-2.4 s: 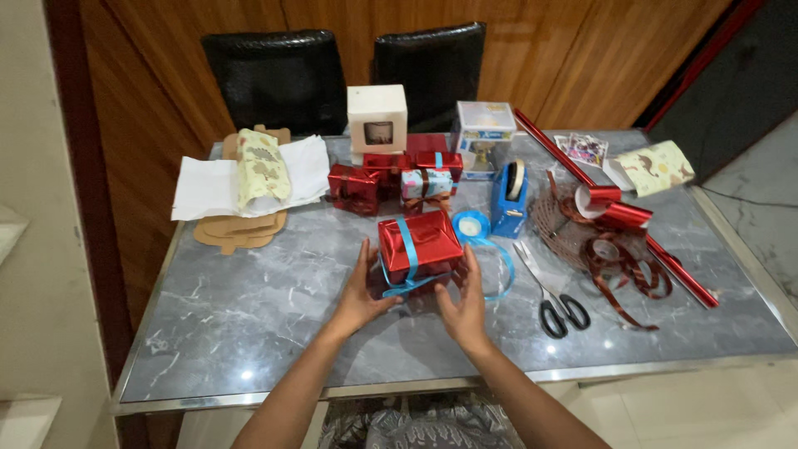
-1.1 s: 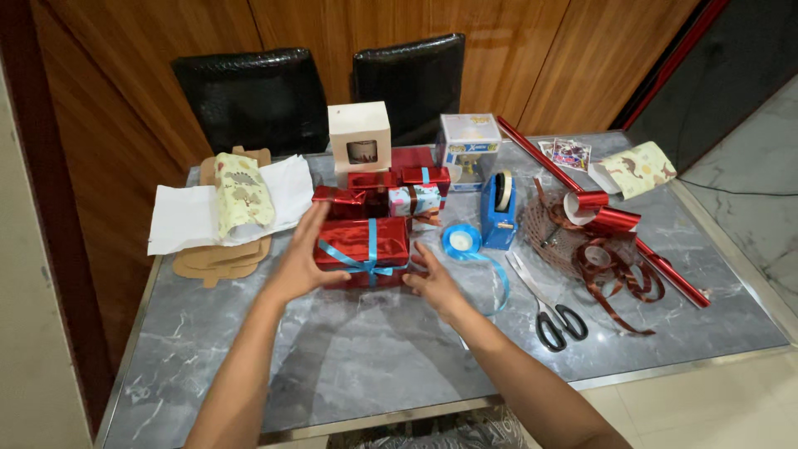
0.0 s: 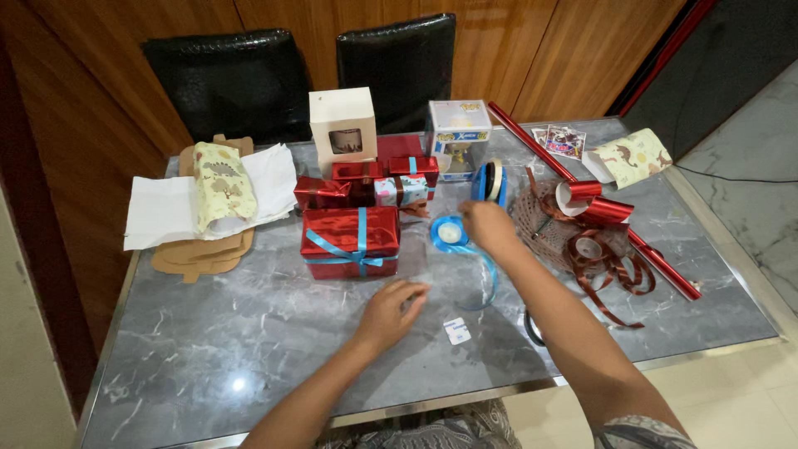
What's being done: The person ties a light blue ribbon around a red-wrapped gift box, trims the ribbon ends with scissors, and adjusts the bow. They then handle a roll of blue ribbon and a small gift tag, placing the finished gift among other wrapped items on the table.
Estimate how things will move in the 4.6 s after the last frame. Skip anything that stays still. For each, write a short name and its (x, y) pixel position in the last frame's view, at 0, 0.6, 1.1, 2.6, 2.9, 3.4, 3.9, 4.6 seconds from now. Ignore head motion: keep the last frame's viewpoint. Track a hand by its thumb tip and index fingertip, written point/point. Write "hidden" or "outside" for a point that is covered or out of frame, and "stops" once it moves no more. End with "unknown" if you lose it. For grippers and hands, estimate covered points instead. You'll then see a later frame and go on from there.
roll of light blue ribbon: (449, 233) (444, 253) (453, 266) (455, 280) (447, 278) (430, 287) (423, 291) (431, 328)
left hand: (421, 302)/(423, 290) (443, 256)/(424, 244) (428, 254)/(425, 252) (449, 295)/(429, 275) (442, 285)/(443, 285) (422, 293)/(429, 292) (414, 298)/(422, 302) (421, 328)/(433, 300)
right hand: (468, 220)/(462, 212) (452, 247)/(453, 239) (459, 262)/(452, 247) (464, 274)/(471, 260) (465, 265)/(464, 262) (467, 272)/(458, 261) (459, 267)/(454, 269) (446, 309)/(447, 301)

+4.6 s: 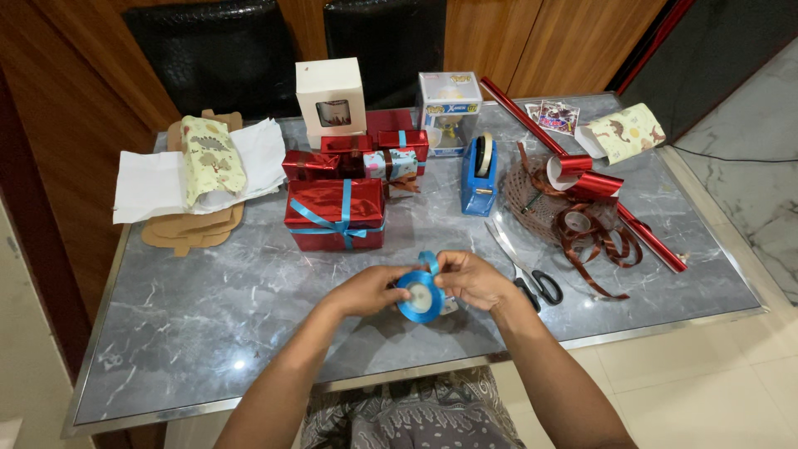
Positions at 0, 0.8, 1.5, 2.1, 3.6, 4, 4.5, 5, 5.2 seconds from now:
roll of light blue ribbon: (419, 297) (440, 286) (453, 265) (449, 247) (455, 254) (473, 241) (477, 239) (457, 270) (460, 266)
left hand: (410, 297)/(422, 270) (432, 290)/(429, 268) (431, 261)/(438, 253) (425, 252)/(432, 244) (437, 240)/(444, 229) (452, 229)/(457, 218) (457, 239)/(455, 219) (444, 259)/(449, 242) (444, 261)/(447, 240)
right hand: (435, 279)/(435, 271) (444, 278)/(443, 265) (465, 263)/(463, 252) (466, 244)/(472, 231) (478, 258)/(486, 242) (490, 246)/(491, 228) (489, 251)/(496, 243) (468, 271)/(467, 260) (473, 268)/(472, 259)

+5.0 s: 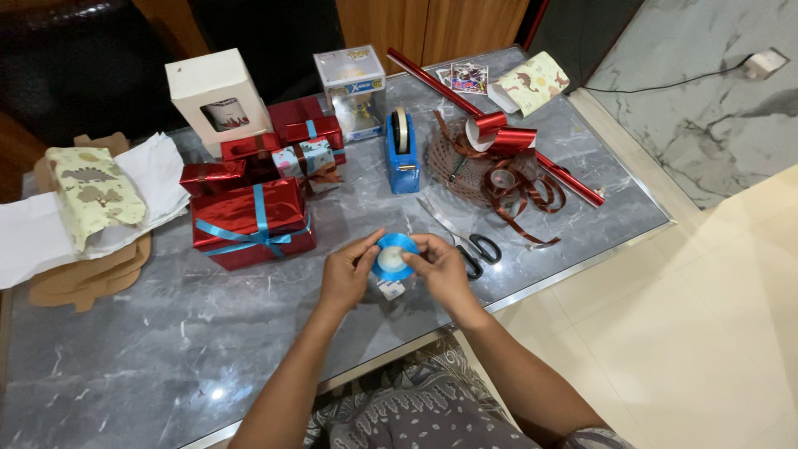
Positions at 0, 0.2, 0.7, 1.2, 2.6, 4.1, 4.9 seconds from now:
roll of light blue ribbon: (394, 257) (396, 252) (395, 272) (391, 269) (368, 273) (364, 274) (361, 275)
left hand: (377, 249)/(380, 230) (378, 251)/(377, 228) (387, 263)/(393, 242) (387, 267)/(383, 246) (372, 274)/(373, 254) stops
right hand: (404, 255)/(402, 243) (410, 251)/(407, 242) (407, 262)/(402, 253) (409, 270)/(403, 265) (460, 261)/(460, 257) (379, 260)/(378, 258) (378, 270)/(377, 265)

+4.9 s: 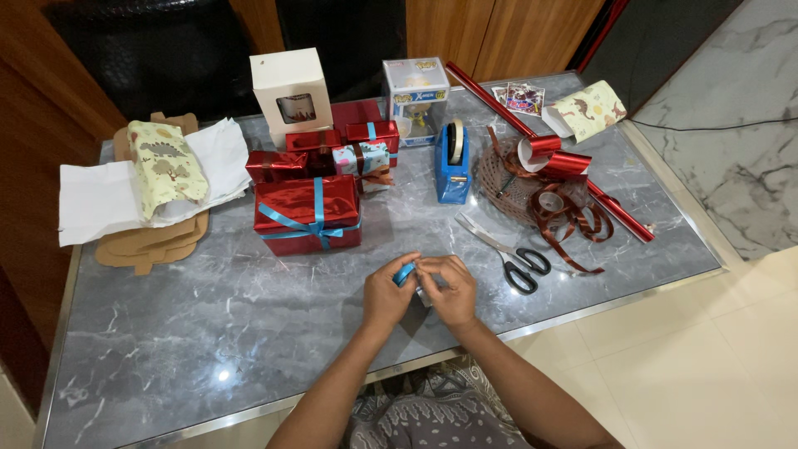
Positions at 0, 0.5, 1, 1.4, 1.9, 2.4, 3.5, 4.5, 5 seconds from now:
left hand: (416, 272)/(417, 252) (415, 273)/(416, 251) (414, 271)/(414, 249) (408, 272)/(406, 253) (407, 270)/(408, 248) (402, 271)/(402, 247) (419, 290)/(403, 249) stops
right hand: (421, 271)/(421, 266) (427, 270)/(419, 259) (427, 265)/(417, 255) (434, 272)/(426, 268) (486, 265)/(487, 265) (488, 251)/(480, 243) (465, 174)/(463, 177) (464, 195)/(464, 184) (464, 195)/(465, 181)

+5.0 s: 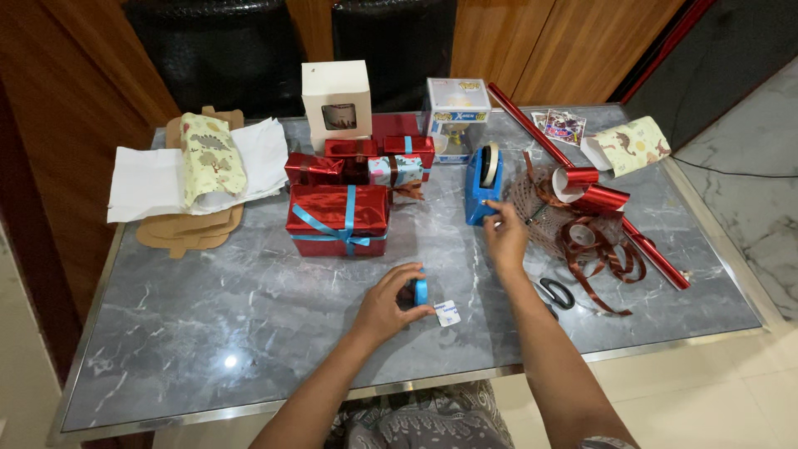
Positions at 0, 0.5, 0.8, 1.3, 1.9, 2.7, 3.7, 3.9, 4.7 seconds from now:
roll of light blue ribbon: (418, 292) (423, 291) (424, 294) (421, 295) (423, 299) (419, 295) (482, 256) (497, 252) (545, 210)
curled scrap of red foil wrapping paper: (590, 191) (590, 191) (590, 191) (590, 191) (590, 191) (590, 191) (586, 193) (582, 196) (640, 249)
left hand: (433, 313)/(421, 276) (441, 313)/(425, 277) (440, 315)/(425, 278) (440, 314)/(419, 274) (436, 316)/(423, 284) (429, 314)/(418, 275) (485, 274)/(482, 233) (500, 272)/(501, 228) (544, 233)/(552, 194)
right hand: (488, 218)/(490, 204) (467, 270)/(466, 240) (442, 290)/(444, 263) (439, 290)/(442, 266) (435, 294)/(439, 272) (421, 297)/(427, 282) (563, 230)/(581, 184) (571, 235)/(579, 175) (668, 285)/(676, 275)

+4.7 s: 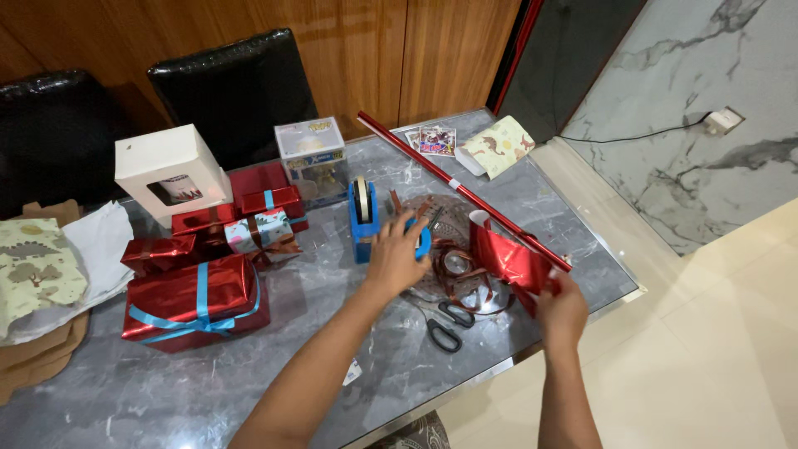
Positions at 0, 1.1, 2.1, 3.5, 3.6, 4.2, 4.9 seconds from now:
curled scrap of red foil wrapping paper: (511, 259) (449, 262) (323, 353) (282, 328) (275, 321) (195, 362) (203, 381)
cut strip of brown ribbon: (475, 311) (475, 311) (475, 311) (359, 337) (363, 325) (472, 254) (437, 264)
left hand: (425, 259)/(423, 219) (437, 277)/(425, 230) (324, 331)/(328, 327) (264, 302)/(261, 284) (252, 301)/(246, 281) (182, 350)/(174, 327) (204, 362)/(203, 341)
right hand: (551, 281)/(557, 270) (471, 268)/(484, 249) (477, 307)/(508, 249) (356, 352)/(342, 347) (362, 332)/(355, 330) (495, 210)/(491, 210) (437, 227)/(434, 220)

